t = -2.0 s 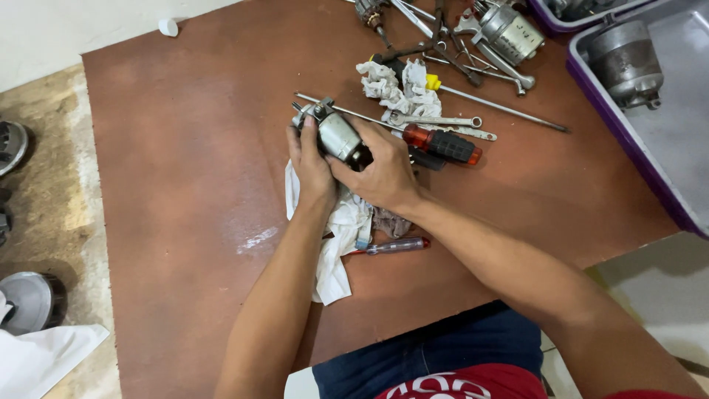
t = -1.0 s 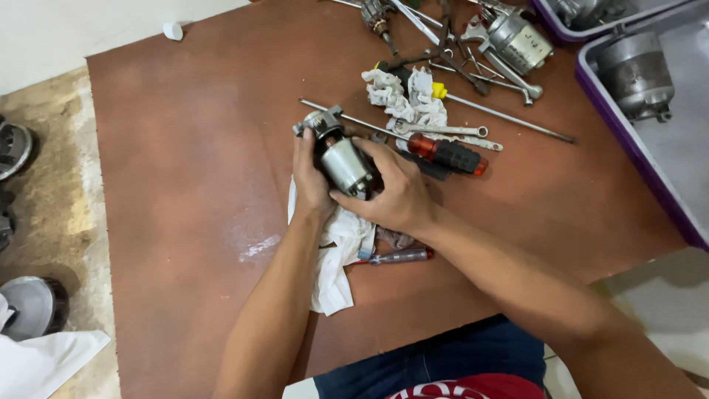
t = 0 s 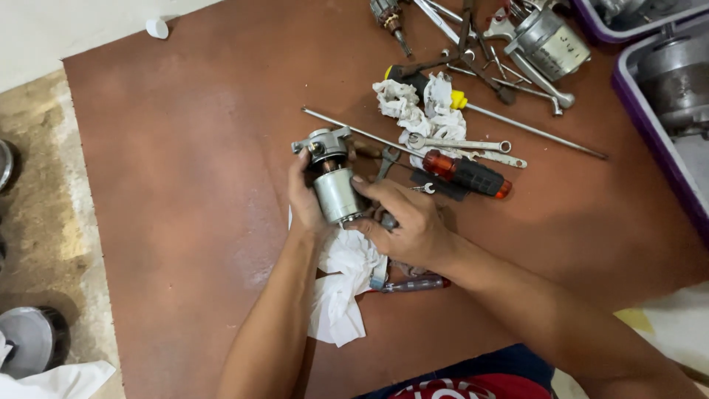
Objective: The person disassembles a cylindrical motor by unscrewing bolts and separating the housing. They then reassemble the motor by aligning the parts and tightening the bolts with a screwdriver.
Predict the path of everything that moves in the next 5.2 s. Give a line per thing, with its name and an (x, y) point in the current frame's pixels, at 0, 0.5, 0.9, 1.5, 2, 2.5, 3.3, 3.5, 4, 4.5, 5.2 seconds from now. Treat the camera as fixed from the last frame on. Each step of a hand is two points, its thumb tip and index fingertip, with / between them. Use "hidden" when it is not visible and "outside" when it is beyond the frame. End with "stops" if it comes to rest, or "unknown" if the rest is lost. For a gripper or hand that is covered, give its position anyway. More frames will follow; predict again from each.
small silver cylindrical motor: (332, 181) (332, 179) (324, 170) (321, 163) (326, 151) (332, 149) stops
left hand: (301, 150)/(327, 145) (301, 148)/(326, 144) (278, 150)/(302, 142) (284, 141)/(297, 139) (285, 140)/(307, 127) (295, 136)/(293, 134) (308, 143)/(292, 131) (308, 145)/(288, 130) (296, 145)/(292, 122) (303, 135)/(287, 122) (305, 133)/(290, 122)
right hand: (347, 220)/(354, 182) (348, 219)/(364, 184) (361, 189)/(366, 179) (336, 194)/(363, 168) (343, 169)/(372, 156) (360, 155)/(382, 146) (369, 146)/(379, 144) (367, 147)/(377, 145) (363, 150)/(374, 147) (364, 149)/(380, 145) (361, 154)/(379, 137)

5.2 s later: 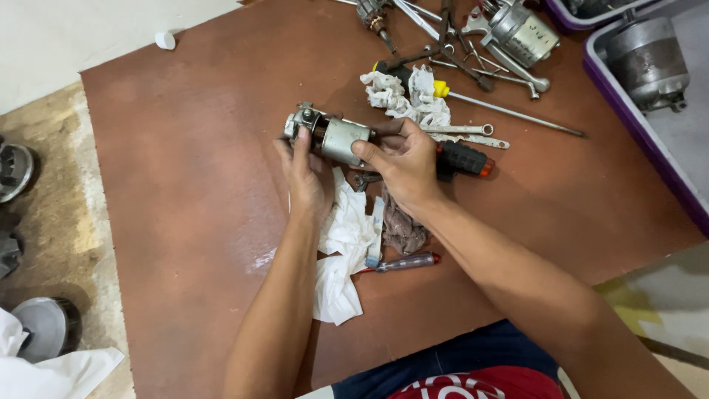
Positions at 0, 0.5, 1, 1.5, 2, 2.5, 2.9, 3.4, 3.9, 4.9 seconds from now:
small silver cylindrical motor: (333, 136) (331, 137) (332, 140) (327, 140) (327, 160) (327, 161) (323, 160) (326, 158) (323, 161) (316, 159)
left hand: (305, 124)/(292, 117) (314, 125)/(295, 121) (315, 132)/(295, 127) (299, 131)/(292, 128) (311, 128)/(290, 122) (311, 135)/(297, 120) (305, 135)/(324, 126) (301, 134)/(323, 125) (299, 136)/(316, 131) (285, 136)/(327, 132)
right hand: (356, 142)/(374, 128) (356, 145)/(366, 126) (357, 147)/(367, 129) (344, 153)/(351, 127) (335, 176)/(338, 135) (334, 185)/(342, 141) (331, 199)/(344, 149) (329, 197)/(347, 158) (330, 200)/(343, 156) (338, 187)/(333, 164)

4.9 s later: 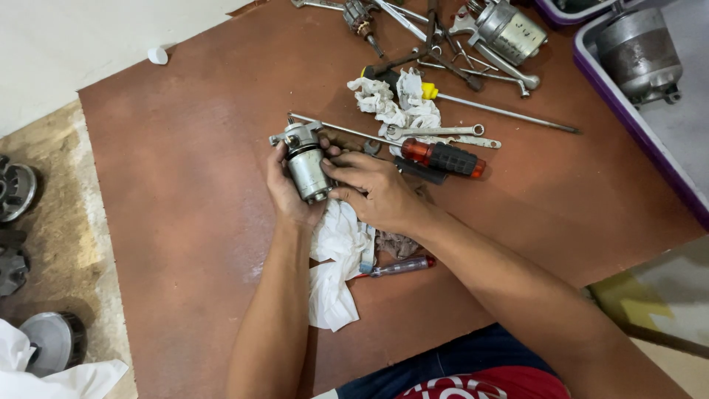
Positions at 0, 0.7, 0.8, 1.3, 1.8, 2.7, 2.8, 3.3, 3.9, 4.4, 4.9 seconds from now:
small silver cylindrical motor: (306, 164) (305, 164) (304, 162) (308, 163) (311, 160) (304, 163) (303, 163) (301, 163) (296, 162) (290, 160) (299, 164)
long motor bolt: hidden hidden hidden hidden hidden (349, 192) (349, 192) (345, 197) (345, 188) (334, 182) (339, 183)
left hand: (274, 142)/(316, 136) (275, 143)/(314, 137) (274, 142)/(316, 136) (280, 141)/(319, 136) (285, 139)/(322, 139) (271, 147)/(316, 140) (270, 146)/(308, 136) (266, 148)/(305, 136) (268, 152)/(295, 138) (259, 153)/(285, 135) (272, 162)/(302, 146)
right hand: (328, 191)/(321, 168) (328, 190)/(318, 166) (327, 190)/(319, 166) (331, 190)/(321, 167) (331, 188)/(320, 164) (331, 184)/(334, 181) (331, 184)/(335, 183) (329, 182)/(334, 186) (326, 179)/(336, 177) (320, 172)/(329, 172) (321, 174)/(330, 170)

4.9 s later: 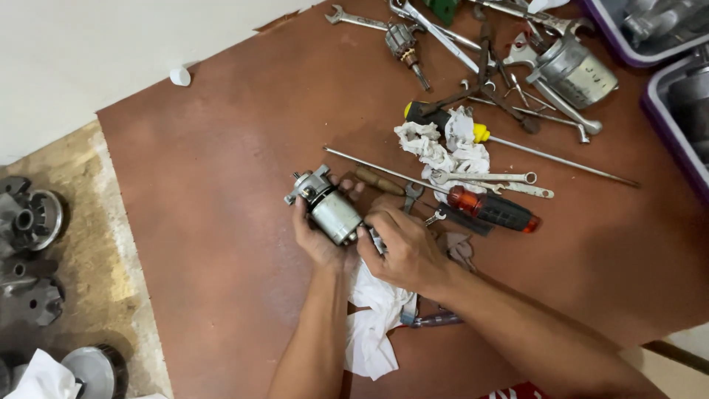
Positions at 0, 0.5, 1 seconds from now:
right hand: (354, 227)/(363, 222) (360, 237)/(368, 233) (366, 244)/(373, 240)

